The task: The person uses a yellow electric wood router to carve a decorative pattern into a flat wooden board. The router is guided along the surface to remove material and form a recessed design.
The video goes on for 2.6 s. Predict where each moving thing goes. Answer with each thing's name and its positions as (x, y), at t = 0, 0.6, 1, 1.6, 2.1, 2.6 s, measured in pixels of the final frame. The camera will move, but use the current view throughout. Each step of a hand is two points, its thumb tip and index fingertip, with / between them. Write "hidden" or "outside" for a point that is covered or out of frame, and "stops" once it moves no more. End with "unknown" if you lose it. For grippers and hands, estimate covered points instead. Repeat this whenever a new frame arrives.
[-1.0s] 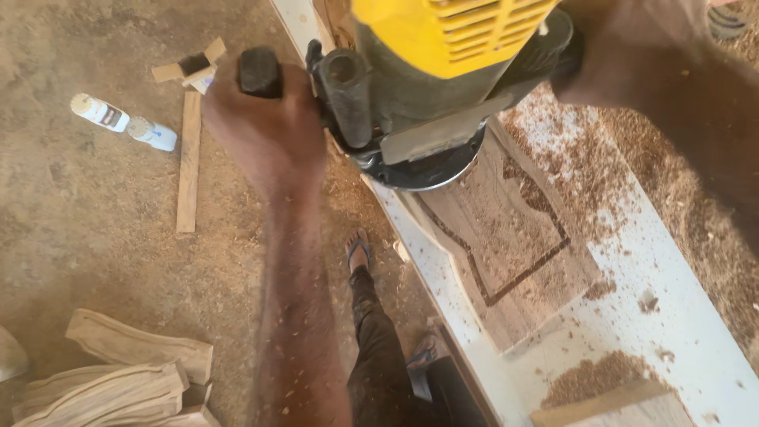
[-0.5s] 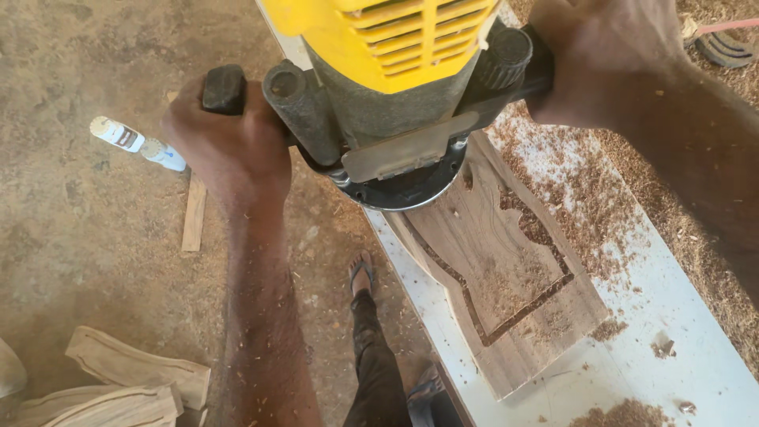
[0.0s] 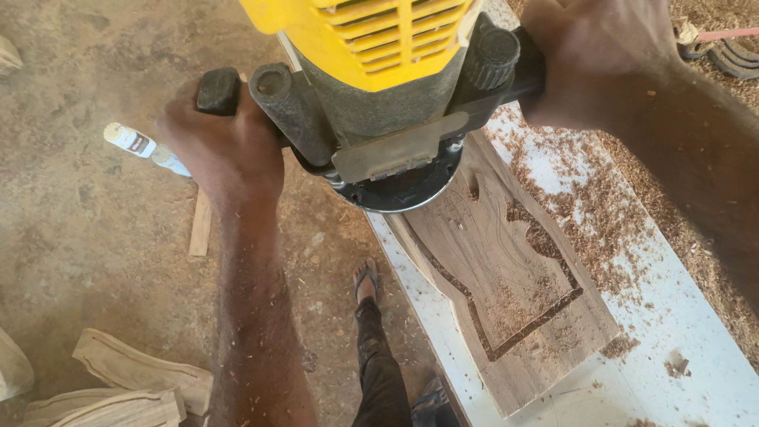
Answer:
yellow electric wood router: (379, 85) (338, 74) (294, 70) (288, 59) (291, 41) (298, 32)
left hand: (248, 80)/(248, 120) (225, 78)/(231, 109) (202, 59)/(215, 96) (214, 67)/(221, 86) (218, 46)/(220, 75) (220, 42)/(228, 65)
right hand: (532, 76)/(540, 45) (506, 98)/(506, 58) (479, 96)/(482, 63) (464, 90)/(471, 65) (467, 74)/(471, 53) (470, 65)/(473, 46)

